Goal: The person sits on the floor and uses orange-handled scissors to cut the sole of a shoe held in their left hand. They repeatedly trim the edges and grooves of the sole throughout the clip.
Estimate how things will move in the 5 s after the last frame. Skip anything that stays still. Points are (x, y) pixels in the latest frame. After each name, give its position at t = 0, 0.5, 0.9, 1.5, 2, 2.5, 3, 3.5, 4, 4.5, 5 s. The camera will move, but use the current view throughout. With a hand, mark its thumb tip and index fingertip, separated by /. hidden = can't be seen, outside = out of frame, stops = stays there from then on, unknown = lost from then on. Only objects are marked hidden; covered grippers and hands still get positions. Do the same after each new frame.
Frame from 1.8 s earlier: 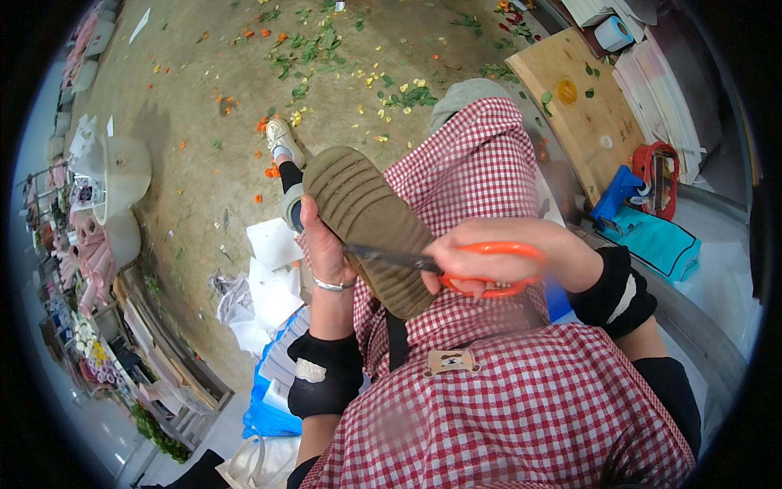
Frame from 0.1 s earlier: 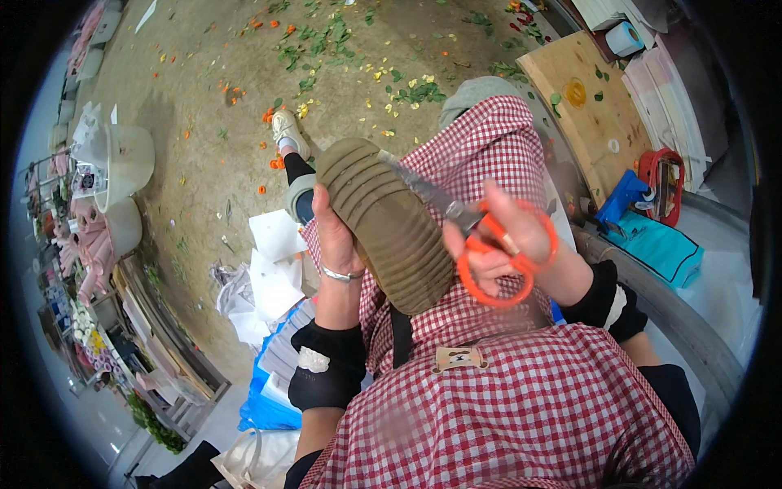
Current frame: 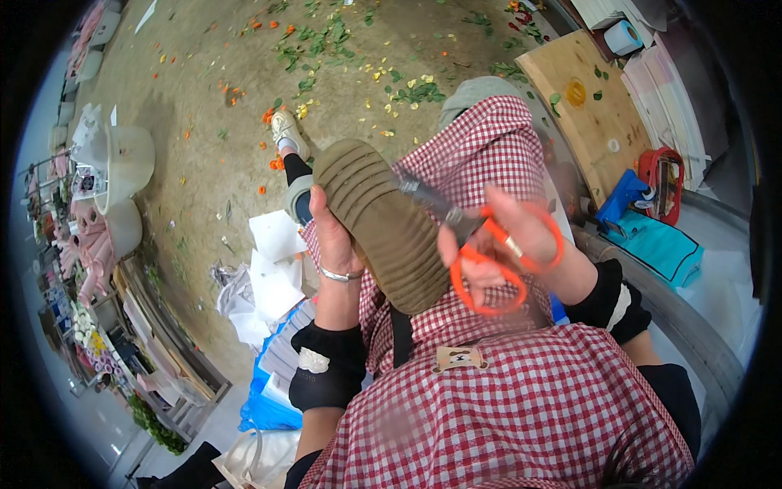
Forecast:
orange-handled scissors: (466, 225) (452, 246) (450, 246) (458, 246) (452, 253) (459, 252) (458, 250) (459, 253) (459, 247) (459, 248) (468, 244)
left hand: (308, 186)/(345, 153) (314, 185)/(359, 153) (314, 183)/(359, 155) (317, 187)/(360, 156) (319, 185)/(360, 155) (318, 187)/(360, 155) (319, 189)/(360, 156) (324, 182)/(363, 156) stops
right hand: (491, 180)/(450, 264) (465, 204)/(444, 280) (465, 207)/(444, 276) (470, 204)/(452, 282) (471, 213)/(444, 284) (475, 210)/(451, 287) (473, 211)/(450, 285) (467, 220)/(452, 284) (465, 237)/(454, 271) (472, 212)/(452, 283) (479, 200)/(461, 281)

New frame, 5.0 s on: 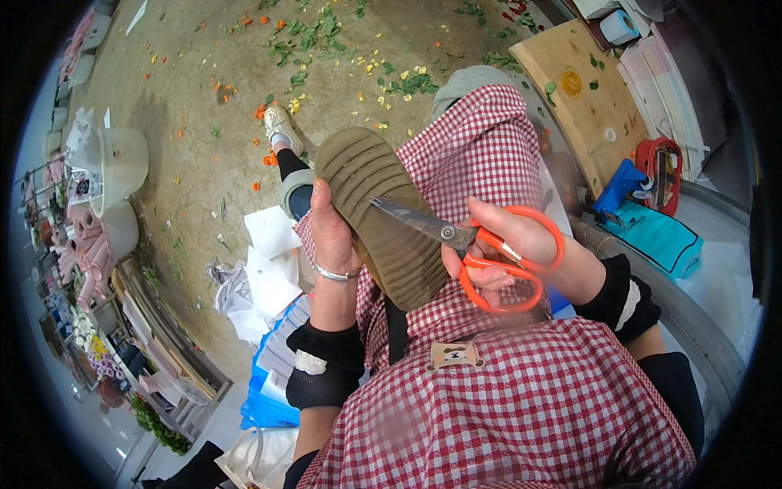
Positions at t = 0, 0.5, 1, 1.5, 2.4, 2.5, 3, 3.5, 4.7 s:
orange-handled scissors: (462, 237) (450, 245) (443, 255) (450, 250) (465, 234) (467, 233) (467, 199) (460, 191) (458, 225)
right hand: (472, 192)/(455, 275) (464, 205)/(439, 278) (464, 219)/(428, 282) (469, 211)/(437, 280) (474, 211)/(459, 262) (472, 226)/(463, 259) (483, 214)/(471, 185) (482, 197)/(472, 178) (449, 243)/(454, 214)

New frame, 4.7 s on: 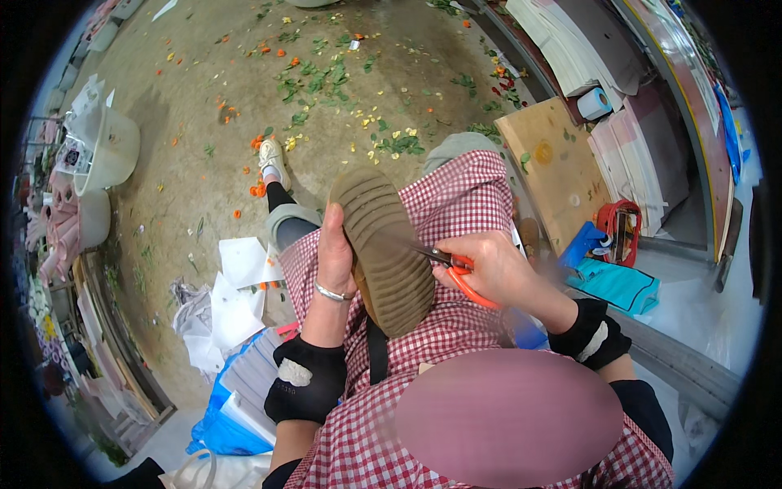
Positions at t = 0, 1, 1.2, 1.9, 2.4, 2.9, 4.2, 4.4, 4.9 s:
brown shoe with ridged sole: (382, 251) (369, 253) (365, 254) (370, 253) (368, 252) stops
orange-handled scissors: (446, 258) (423, 262) (419, 262) (432, 258) (423, 258) (430, 247) (413, 254) stops
left hand: (331, 202)/(363, 187) (318, 205)/(335, 192) (316, 206)/(330, 193) (314, 206)/(335, 193) (317, 207)/(333, 194) (315, 208)/(332, 195) (297, 211)/(325, 194) (300, 210)/(324, 193) (304, 209)/(329, 192)
right hand: (438, 272)/(443, 250) (419, 281)/(439, 261) (413, 284)/(437, 262) (419, 269)/(436, 256) (417, 281)/(440, 256) (426, 267)/(450, 246) (407, 278)/(432, 251) (410, 276)/(438, 249) (404, 267)/(423, 263)

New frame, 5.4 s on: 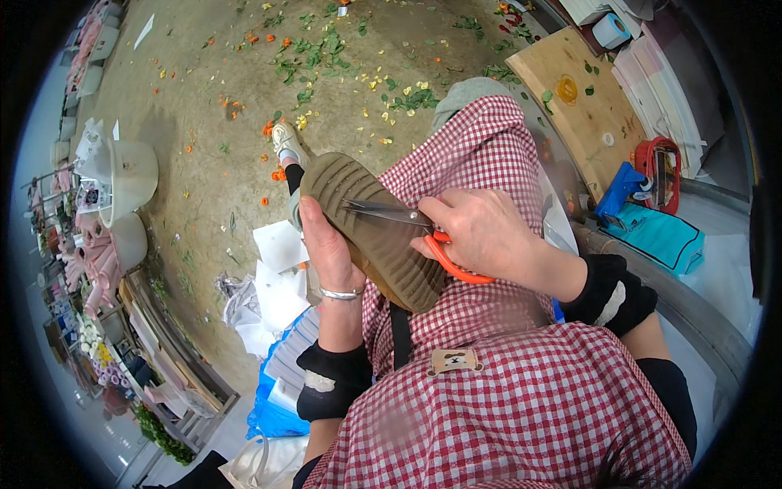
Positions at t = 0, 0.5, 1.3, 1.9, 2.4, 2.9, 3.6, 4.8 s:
right hand: (420, 243)/(442, 217) (420, 242)/(445, 221) (426, 236)/(445, 210) (410, 237)/(437, 226) (412, 246)/(432, 237) (417, 241)/(440, 232) (423, 236)/(446, 214) (440, 233)/(453, 202)

